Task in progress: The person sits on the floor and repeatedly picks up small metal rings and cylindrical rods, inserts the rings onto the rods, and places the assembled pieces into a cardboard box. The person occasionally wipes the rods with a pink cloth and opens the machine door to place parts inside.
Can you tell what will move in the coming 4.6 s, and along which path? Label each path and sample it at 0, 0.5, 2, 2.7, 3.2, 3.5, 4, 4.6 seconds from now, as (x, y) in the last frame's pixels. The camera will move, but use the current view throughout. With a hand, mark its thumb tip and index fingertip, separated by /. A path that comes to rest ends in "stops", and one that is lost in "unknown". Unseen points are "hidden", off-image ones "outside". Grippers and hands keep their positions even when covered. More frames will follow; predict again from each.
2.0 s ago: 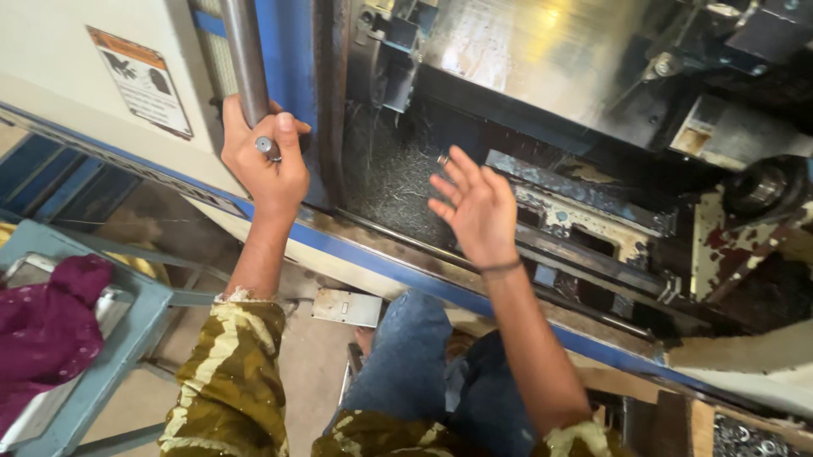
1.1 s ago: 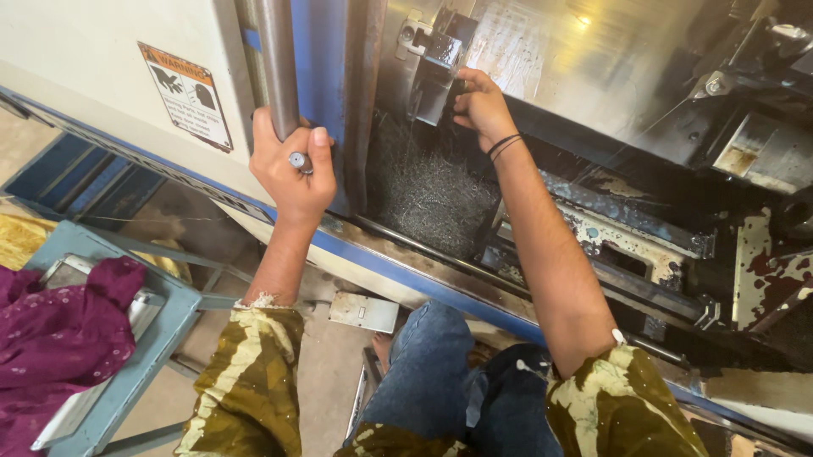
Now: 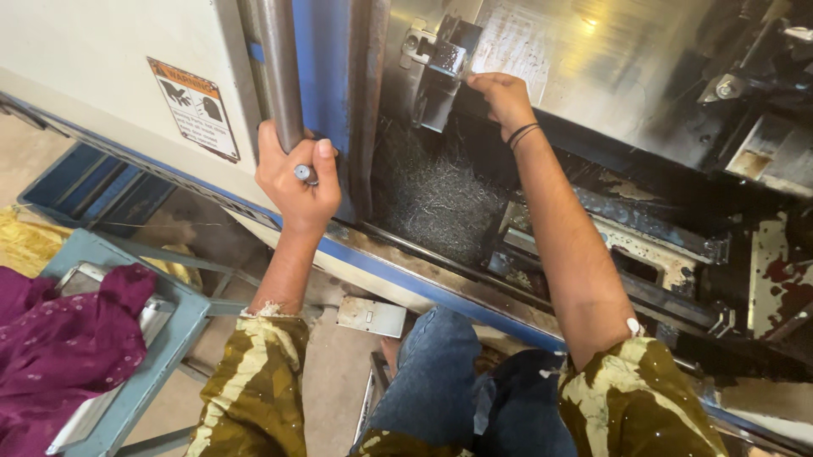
right hand: (473, 83)/(472, 85) (483, 82)/(480, 84) (507, 96)/(512, 102) (490, 105)/(484, 90) (479, 110)/(473, 89) (475, 112)/(471, 85) (481, 119)/(471, 80) (471, 104)/(477, 103)

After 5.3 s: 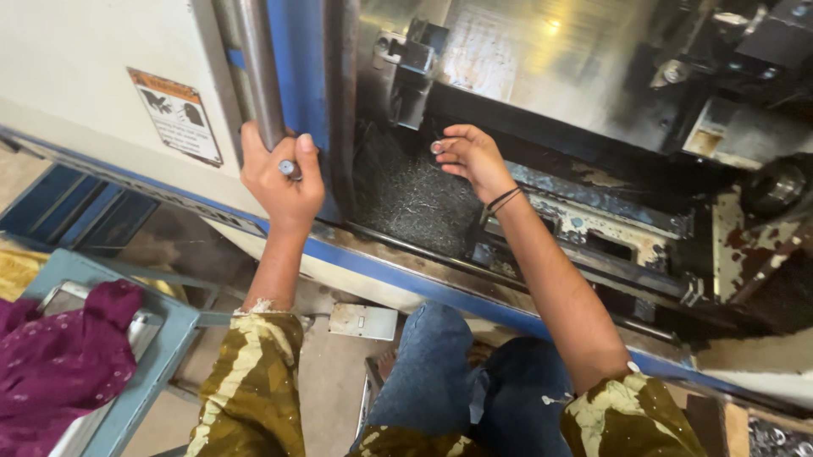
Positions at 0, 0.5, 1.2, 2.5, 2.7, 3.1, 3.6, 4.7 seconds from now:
blue sliding machine door: (292, 114) (292, 114) (292, 114) (303, 112) (295, 106) (316, 107) (329, 75) (260, 84)
cylindrical metal rod: (288, 169) (286, 170) (292, 178) (308, 174) (302, 174) (307, 193) (282, 220) (276, 278)
small metal ring: (437, 147) (452, 161) (436, 79) hidden hidden hidden hidden hidden
left hand: (307, 133)/(307, 148) (302, 136)/(304, 152) (308, 143)/(305, 157) (325, 142)/(321, 159) (321, 138)/(316, 153) (328, 153)/(329, 157) (309, 169)/(315, 155) (297, 214)/(299, 215)
right hand: (448, 142)/(447, 131) (462, 161)/(465, 145) (433, 122)/(456, 68) (420, 120)/(441, 68) (436, 119)/(445, 89) (435, 176)/(432, 175) (434, 181)/(438, 181) (416, 176)/(420, 174)

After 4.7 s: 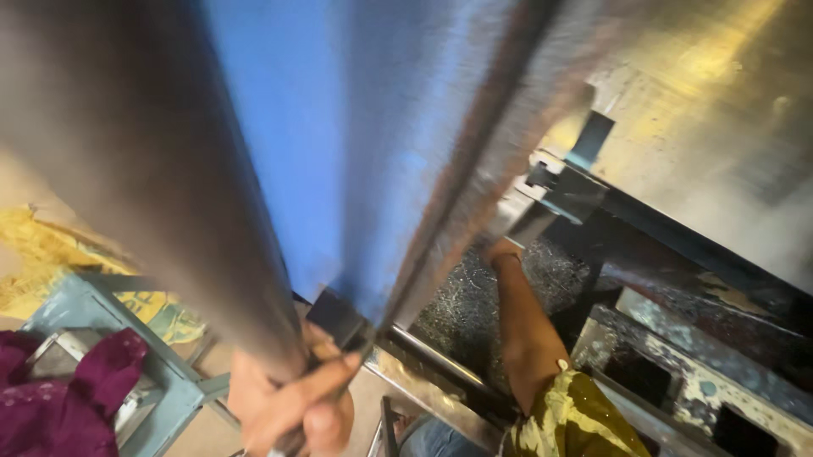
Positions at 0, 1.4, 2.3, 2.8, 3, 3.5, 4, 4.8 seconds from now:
blue sliding machine door: (343, 165) (519, 201) (709, 315) (685, 365) (698, 423) stops
cylindrical metal rod: (285, 447) outside outside outside outside outside outside outside
left hand: (330, 362)/(332, 363) outside outside outside outside outside outside outside
right hand: (484, 247)/(490, 245) outside unknown

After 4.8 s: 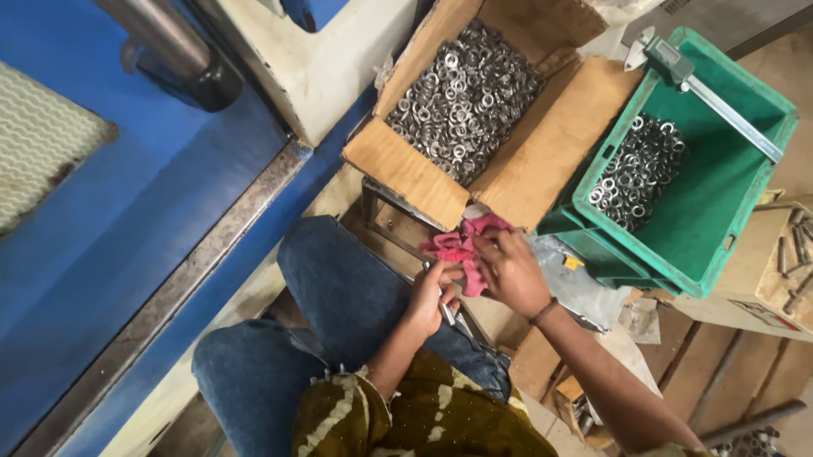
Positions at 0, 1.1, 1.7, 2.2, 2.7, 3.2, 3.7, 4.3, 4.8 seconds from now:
pink cloth: (467, 250) (461, 252) (467, 246) (473, 248) (477, 254) (470, 259) (479, 238) (471, 247) (470, 251)
left hand: (439, 260)/(456, 264) (444, 260)/(452, 265) (447, 260)/(462, 266) (440, 256)/(458, 264) (470, 270)/(465, 272) (473, 269)/(468, 274) (461, 258)/(462, 265) (461, 257)/(462, 263) (440, 251)/(458, 259)
right hand: (480, 262)/(476, 240) (481, 251)/(482, 239) (497, 261)/(487, 248) (485, 263)/(490, 255) (497, 231)/(500, 229) (473, 222)/(478, 214) (490, 256)/(483, 256) (484, 218)/(482, 231) (487, 209)/(485, 222)

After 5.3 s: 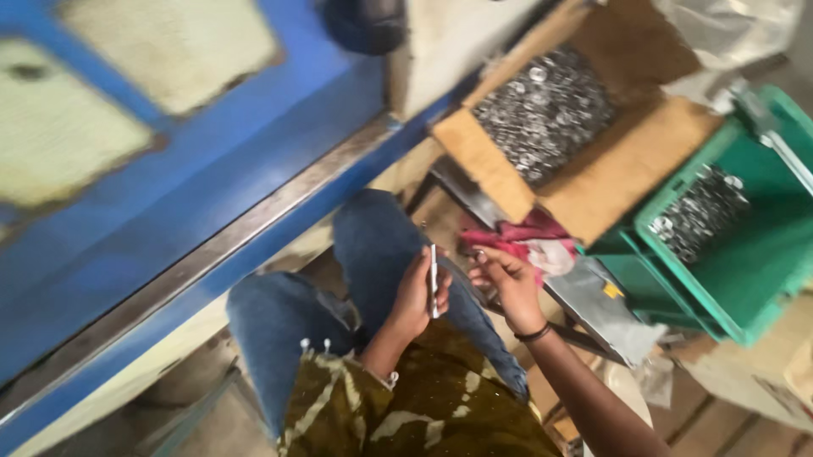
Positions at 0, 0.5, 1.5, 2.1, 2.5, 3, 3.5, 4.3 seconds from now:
cylindrical metal rod: (433, 281) (331, 310) (331, 299) (340, 294) (333, 299) (332, 302) (331, 304) (339, 300)
small metal ring: (479, 255) (335, 283) (316, 299) (321, 294) (326, 292) hidden hidden hidden
left hand: (424, 253)/(445, 257) (304, 302)/(345, 307) (312, 296)/(346, 291) (326, 289)/(345, 295) (319, 293)/(338, 306) (319, 295)/(333, 297) (325, 294)/(336, 308) (325, 293)/(338, 291)
right hand: (486, 259)/(475, 253) (343, 289)/(334, 273) (327, 307)/(318, 290) (330, 289)/(318, 279) (328, 288)/(316, 291) (332, 282)/(331, 301) (327, 282)/(313, 297) (340, 281)/(344, 306)

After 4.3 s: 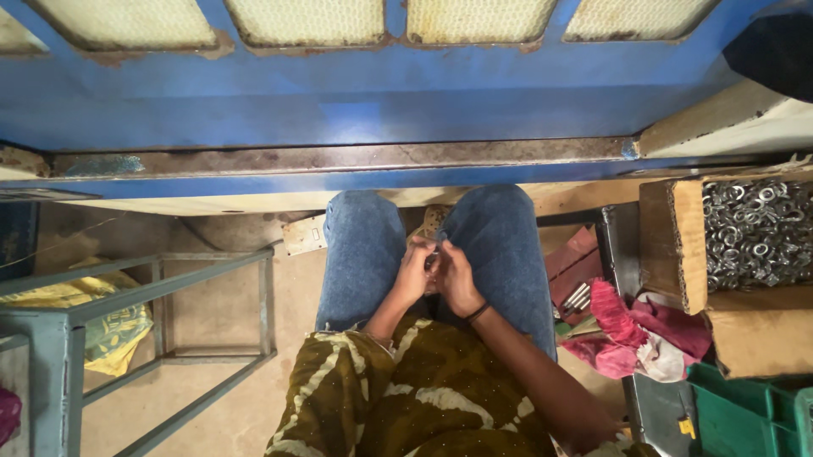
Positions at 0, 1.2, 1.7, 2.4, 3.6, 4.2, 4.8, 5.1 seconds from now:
right hand: (448, 245)/(434, 267) (446, 243)/(423, 246) (446, 240)/(417, 242) (440, 246)/(422, 248) (451, 237)/(421, 236) (449, 243)/(426, 248) (446, 244)/(428, 254) (447, 245)/(428, 255)

